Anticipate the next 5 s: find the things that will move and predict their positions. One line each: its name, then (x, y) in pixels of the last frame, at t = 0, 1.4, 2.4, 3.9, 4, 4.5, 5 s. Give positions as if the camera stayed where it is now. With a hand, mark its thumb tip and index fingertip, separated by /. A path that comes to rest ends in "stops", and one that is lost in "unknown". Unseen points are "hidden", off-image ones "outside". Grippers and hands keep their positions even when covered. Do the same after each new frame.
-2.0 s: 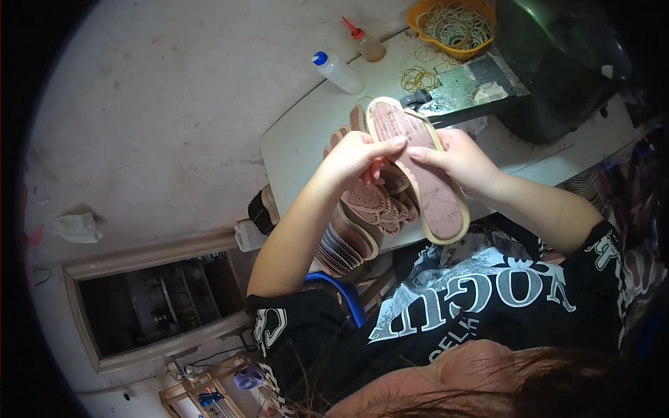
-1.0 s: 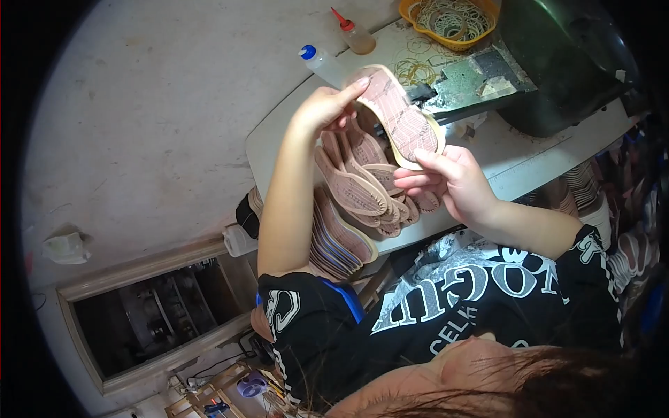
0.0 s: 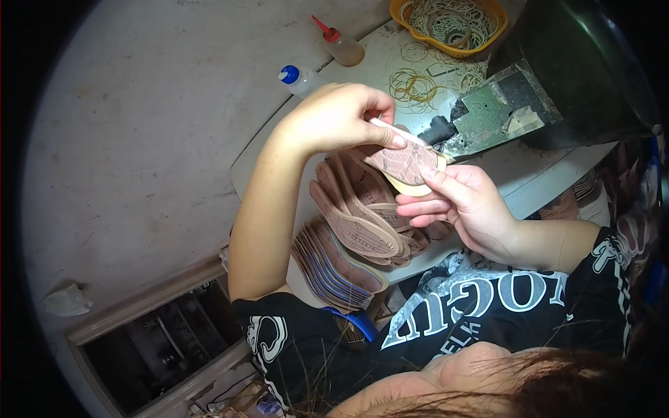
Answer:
pink insole with beige edging: (397, 159) (402, 220) (392, 193) hidden hidden hidden hidden
pink insole with beige edging: hidden hidden hidden (371, 208) (399, 215) (444, 201) (418, 184)
left hand: (396, 144)/(376, 133) (410, 160)/(400, 182) (360, 119)/(373, 142) (426, 245)/(418, 251) (411, 247)/(379, 247) (437, 197)/(435, 172) (433, 174)/(414, 159)
right hand: (431, 165)/(408, 184) (427, 148)/(419, 171) (411, 217)/(407, 225) (409, 235)/(382, 216) (425, 226)/(400, 217) (469, 211)/(424, 198) (438, 204)/(432, 200)

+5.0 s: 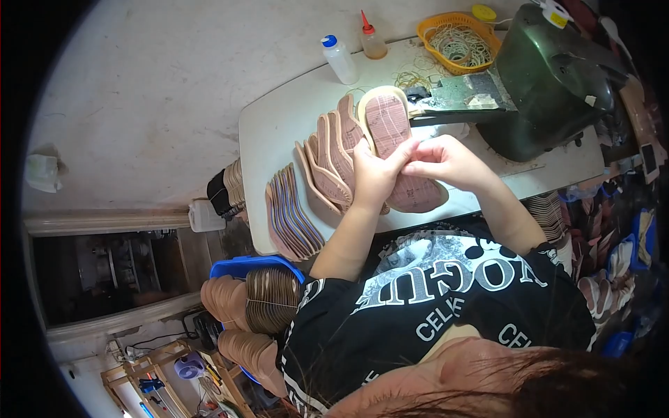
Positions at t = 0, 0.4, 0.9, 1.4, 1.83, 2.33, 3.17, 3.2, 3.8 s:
pink insole with beige edging: (398, 152) (397, 127) (395, 124) (382, 124) (375, 118) (353, 130) (406, 164) (406, 164) (395, 131)
left hand: (413, 142)/(401, 131) (393, 92)/(375, 89) (387, 85)/(369, 92) (383, 118)/(384, 98) (377, 114)/(371, 107) (372, 121)/(360, 118) (389, 135)/(379, 153) (389, 139)/(377, 154) (375, 106)/(362, 119)
right hand: (411, 173)/(407, 173) (419, 160)/(406, 155) (415, 159)/(400, 168) (400, 132)/(381, 138) (396, 128)/(376, 137) (402, 122)/(384, 137) (410, 159)/(398, 167) (409, 157)/(398, 167) (416, 172)/(407, 187)

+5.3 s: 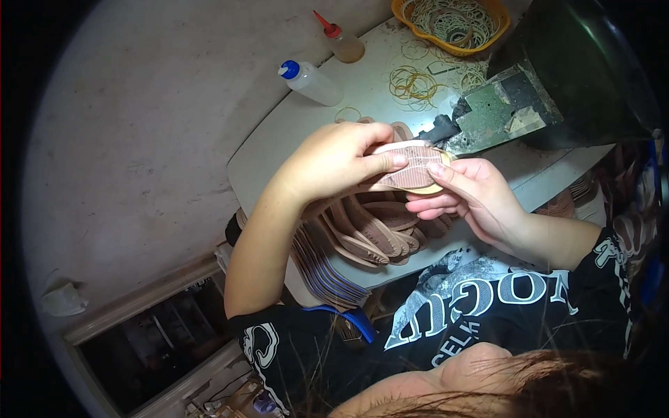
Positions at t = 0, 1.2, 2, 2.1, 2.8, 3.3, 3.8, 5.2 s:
pink insole with beige edging: (387, 170) (427, 245) (460, 278) (460, 284) (458, 274) (447, 270) (452, 270) (389, 205)
left hand: (404, 163)/(380, 158) (430, 227)/(427, 195) (455, 261)/(469, 240) (457, 268)/(471, 249) (469, 253)/(475, 224) (459, 246)/(460, 218) (464, 248)/(455, 230) (412, 160)/(400, 173)
right hand: (435, 164)/(413, 180) (449, 232)/(449, 228) (493, 251)/(493, 243) (493, 263)/(489, 256) (494, 237)/(495, 230) (486, 232)/(490, 221) (485, 229)/(490, 218) (438, 156)/(414, 170)

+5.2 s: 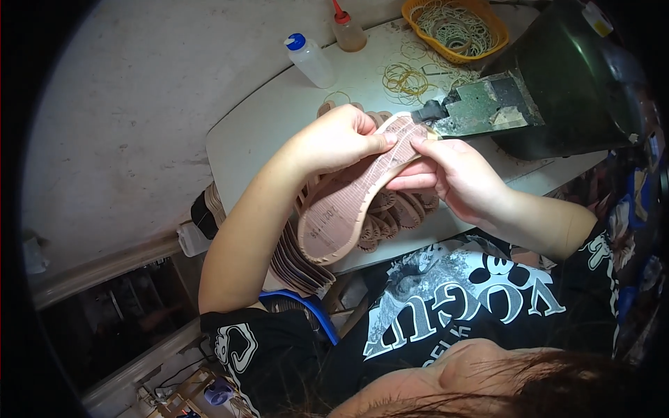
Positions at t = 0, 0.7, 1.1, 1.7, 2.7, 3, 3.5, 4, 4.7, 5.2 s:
pink insole with beige edging: (362, 186) (430, 186) (419, 159) (401, 212) (418, 221) (411, 207) (395, 222) (404, 203) (416, 198) (402, 206)
left hand: (391, 144)/(377, 158) (409, 137)/(398, 168) (392, 105)/(376, 135) (375, 176)/(385, 160) (420, 220)/(421, 212) (415, 207)/(413, 204) (391, 201)/(402, 186) (411, 202)/(418, 187) (429, 201)/(426, 194) (398, 202)/(403, 184)
right hand: (419, 139)/(393, 153) (432, 156)/(424, 172) (442, 157)/(429, 176) (421, 226)/(436, 218) (439, 218)/(440, 208) (425, 200)/(428, 190) (414, 219)/(413, 203) (422, 200)/(425, 188) (433, 184)/(436, 181) (418, 202)/(423, 190)

